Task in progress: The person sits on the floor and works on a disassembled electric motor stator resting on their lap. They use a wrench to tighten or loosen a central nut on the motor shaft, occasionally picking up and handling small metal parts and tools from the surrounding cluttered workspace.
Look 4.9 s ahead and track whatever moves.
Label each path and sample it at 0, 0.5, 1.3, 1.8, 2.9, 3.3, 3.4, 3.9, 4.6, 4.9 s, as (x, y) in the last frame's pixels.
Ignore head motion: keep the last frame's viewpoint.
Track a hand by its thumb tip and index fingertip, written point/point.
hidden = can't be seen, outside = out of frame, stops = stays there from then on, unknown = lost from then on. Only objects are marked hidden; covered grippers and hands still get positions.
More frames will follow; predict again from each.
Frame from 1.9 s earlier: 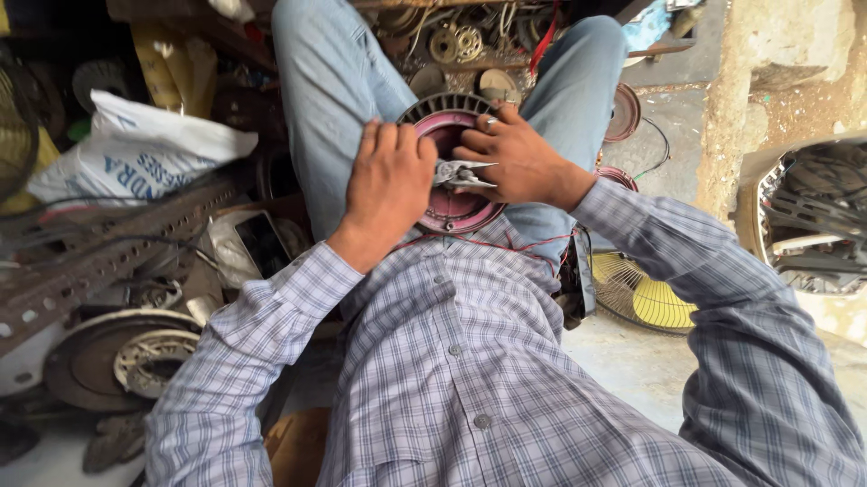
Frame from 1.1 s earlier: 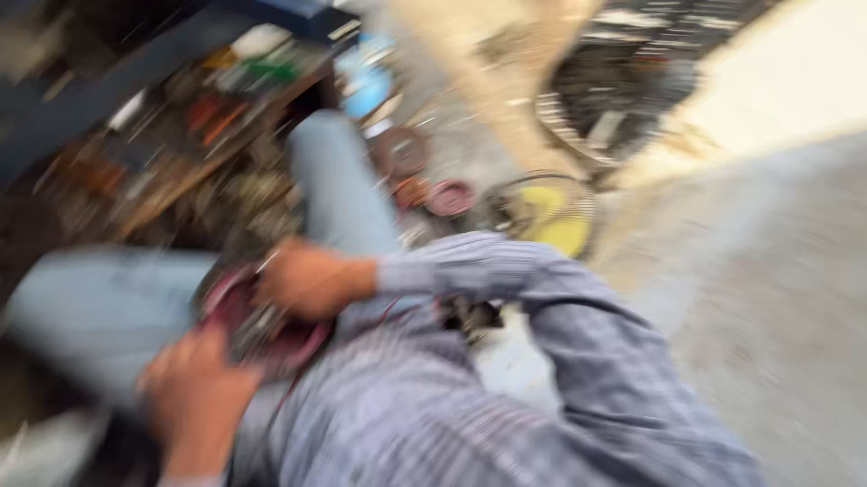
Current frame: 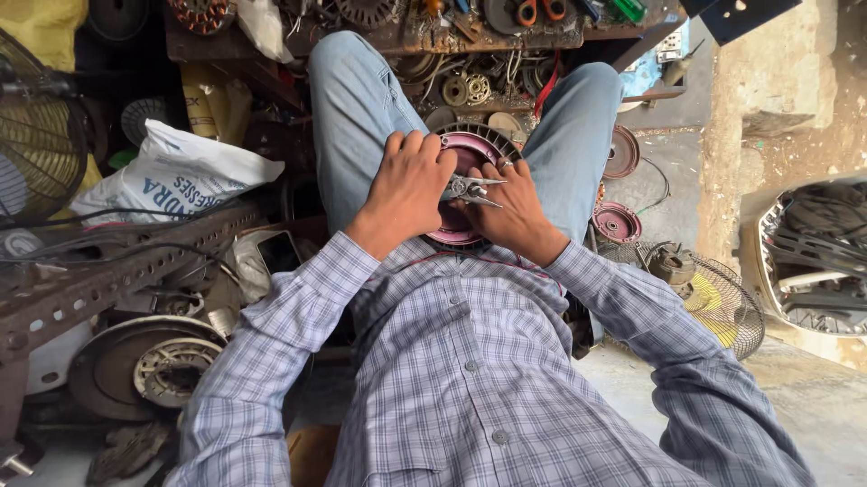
metal pliers with dark teal handles: (461, 188) (460, 191) (458, 194) (454, 192) (454, 195) (455, 192) (454, 191) (436, 199) (379, 199) (328, 210)
maroon round motor cover with shaft: (461, 187) (463, 190) (463, 191) (461, 191) (458, 193) (460, 193) (464, 191) (475, 193) (477, 187) (480, 179)
black finned motor housing: (463, 179) (465, 180) (465, 181) (464, 182) (462, 179) (463, 180) (468, 180) (478, 180) (479, 176) (482, 170)
left hand: (428, 192)/(439, 174) (427, 200)/(432, 187) (425, 194)/(434, 177) (418, 194)/(430, 181) (432, 213)/(428, 199) (436, 213)/(432, 194) (433, 213)/(430, 192) (427, 211)/(428, 183) (362, 215)/(369, 180) (331, 215)/(325, 187)
right hand: (457, 205)/(475, 184) (487, 215)/(495, 168) (485, 213)/(488, 172) (467, 212)/(461, 184) (462, 213)/(459, 175) (469, 210)/(471, 182) (480, 202)/(479, 163) (469, 201)/(460, 188) (486, 197)/(468, 189) (486, 193)/(469, 188)

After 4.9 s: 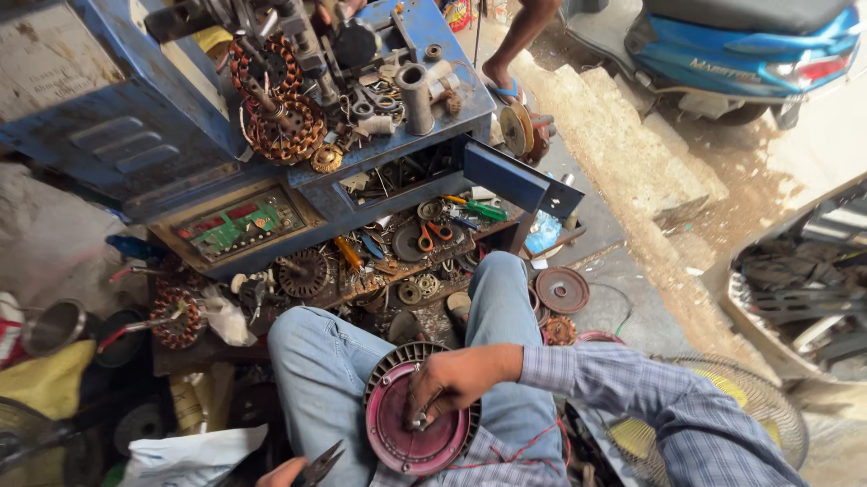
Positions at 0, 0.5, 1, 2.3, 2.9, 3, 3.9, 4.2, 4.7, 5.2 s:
metal pliers with dark teal handles: (316, 469) hidden hidden (425, 407) (411, 408) (410, 410) (401, 414) (393, 413) (386, 439) (375, 444)
maroon round motor cover with shaft: (419, 417) (438, 397) (456, 386) (438, 388) (437, 402) (437, 402) (437, 402) (437, 402) (437, 412) (435, 415)
black finned motor housing: (421, 403) (438, 381) (447, 378) (434, 380) (434, 390) (434, 390) (434, 390) (434, 390) (433, 399) (432, 402)
left hand: (319, 475)/(309, 445) (419, 406)/(393, 384) (440, 393)/(434, 397) (437, 403)/(423, 393) (437, 412)/(412, 404) (439, 410)/(407, 397) (429, 419)/(404, 408) (428, 427)/(398, 411) (378, 478)/(368, 439) (378, 457)/(365, 440)
right hand: (430, 426)/(414, 427) (485, 406)/(489, 396) (503, 397)/(513, 378) (463, 399)/(474, 409) (443, 398)/(448, 413) (443, 394)/(445, 413) (440, 407)/(448, 425) (453, 362)/(432, 402) (484, 423)/(468, 400) (428, 439)/(429, 411)

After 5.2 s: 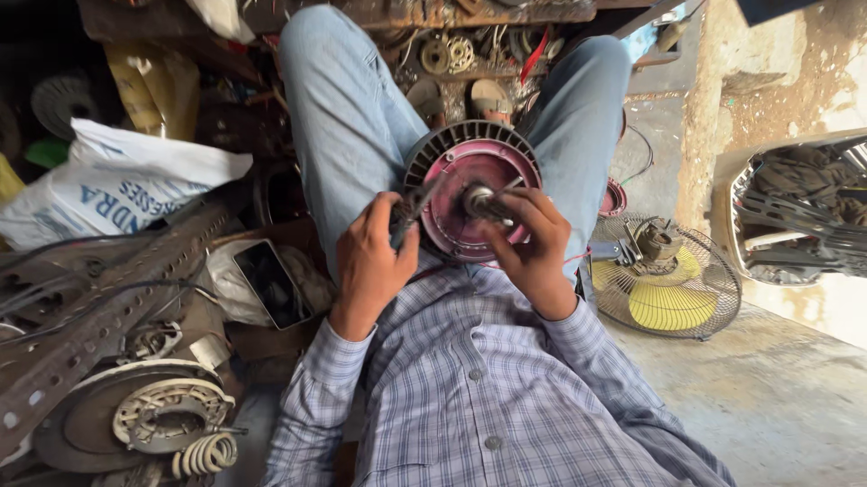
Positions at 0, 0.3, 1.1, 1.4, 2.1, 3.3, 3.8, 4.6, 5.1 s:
metal pliers with dark teal handles: (410, 208) (421, 206) (503, 241) (654, 232) (578, 233) (577, 200) (582, 248) (565, 250) (660, 253)
left hand: (412, 222)/(399, 201) (433, 213)/(417, 192) (498, 309)/(478, 232) (442, 203)/(436, 155) (524, 214)/(506, 196) (513, 188)/(486, 217) (513, 191)/(488, 221) (515, 194)/(493, 222) (493, 231)/(492, 196)
right hand: (482, 223)/(499, 194) (492, 218)/(487, 205) (502, 291)/(505, 235) (610, 270)/(625, 252) (592, 282)/(579, 263) (583, 253)/(580, 229) (574, 261)/(565, 221) (584, 225)/(584, 234) (599, 267)/(624, 262)

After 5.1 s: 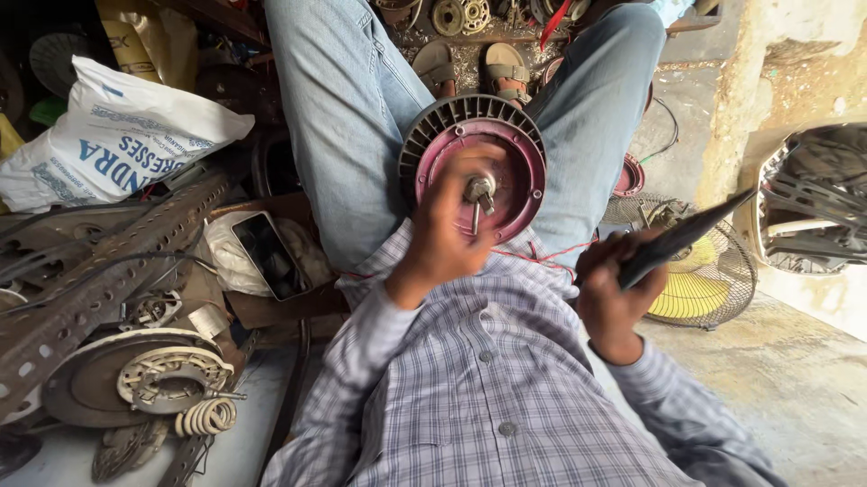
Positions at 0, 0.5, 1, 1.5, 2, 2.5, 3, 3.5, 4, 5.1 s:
metal pliers with dark teal handles: (664, 246) (413, 224) (439, 226) (469, 223) (475, 212) (472, 206) (464, 190) (465, 187) (476, 190) (461, 200)
left hand: (484, 217)/(484, 180) (407, 241)/(406, 219) (427, 236)/(425, 215) (480, 249)/(446, 235) (470, 251)/(448, 220) (436, 229)/(436, 187) (421, 218)/(430, 198) (426, 215)/(429, 193) (433, 213)/(441, 191) (424, 212)/(424, 188)
right hand: (597, 258)/(625, 253) (438, 298)/(441, 249) (535, 233)/(541, 224) (516, 218)/(526, 189) (500, 222)/(515, 159) (508, 207)/(497, 163) (520, 192)/(516, 135) (495, 216)/(473, 156) (476, 205)/(469, 153) (508, 193)/(522, 170)

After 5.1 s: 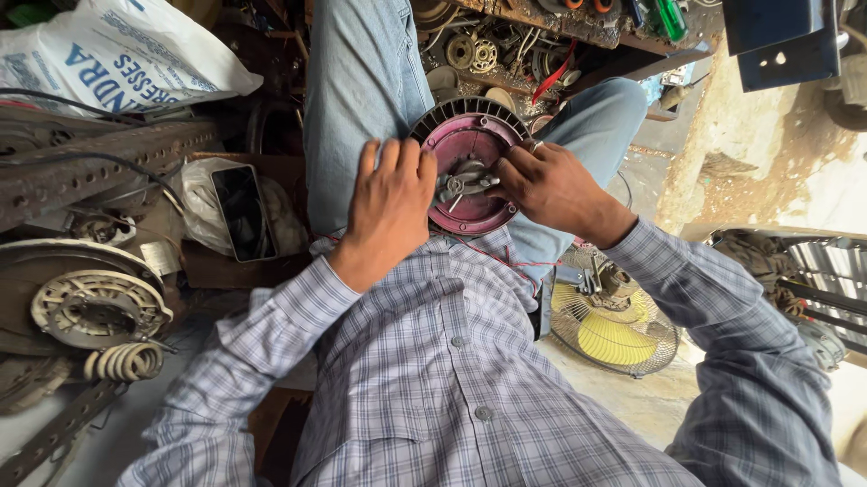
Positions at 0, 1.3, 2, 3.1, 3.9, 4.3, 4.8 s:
metal pliers with dark teal handles: (454, 185) (448, 183) (451, 181) (447, 161) outside outside outside
maroon round motor cover with shaft: (471, 174) (468, 182) (470, 180) (467, 172) outside outside outside
black finned motor housing: (470, 160) (471, 172) (476, 172) (493, 172) outside stops
left hand: (416, 190)/(423, 166) (418, 172)/(415, 180) (421, 168)/(418, 176) (425, 145)/(423, 148) outside outside outside
right hand: (494, 194)/(511, 174) (484, 201)/(502, 183) (484, 200)/(504, 181) (475, 183)/(498, 170) outside outside outside

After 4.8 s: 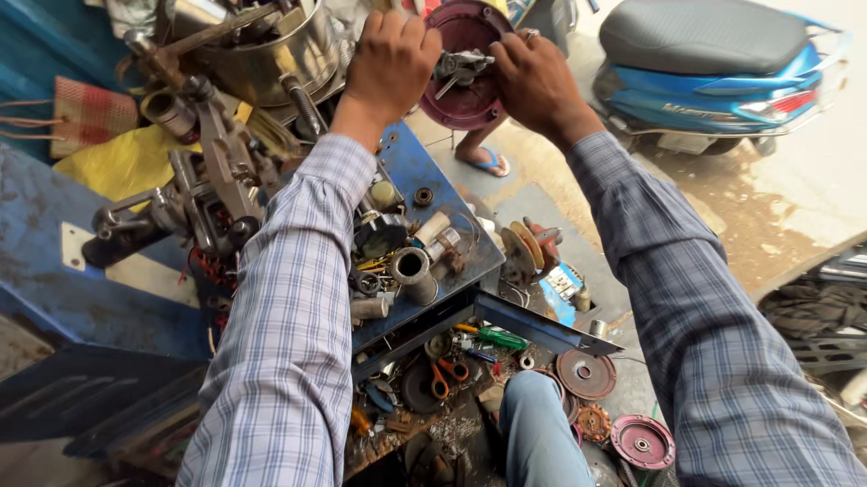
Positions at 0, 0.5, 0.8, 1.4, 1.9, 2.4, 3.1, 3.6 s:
metal pliers with dark teal handles: (450, 65) (469, 59) (484, 50) (478, 51) (500, 45) (506, 44) (487, 77) (460, 99)
maroon round motor cover with shaft: (463, 65) (490, 61) (510, 53) (503, 58) (517, 54) (528, 53) (514, 85) (489, 113)
left hand: (430, 44)/(426, 44) (443, 36)/(441, 36) (458, 20)/(454, 25) (452, 22)/(444, 26) (473, 9)/(462, 15) (486, 6)/(475, 8) (460, 50)/(456, 37) (433, 74)/(429, 72)
right hand: (488, 75)/(494, 61) (507, 76)/(519, 41) (521, 141)/(492, 92) (583, 136)/(589, 121) (721, 105)/(721, 76) (569, 91)/(579, 35) (542, 75)/(560, 59) (495, 110)/(517, 92)

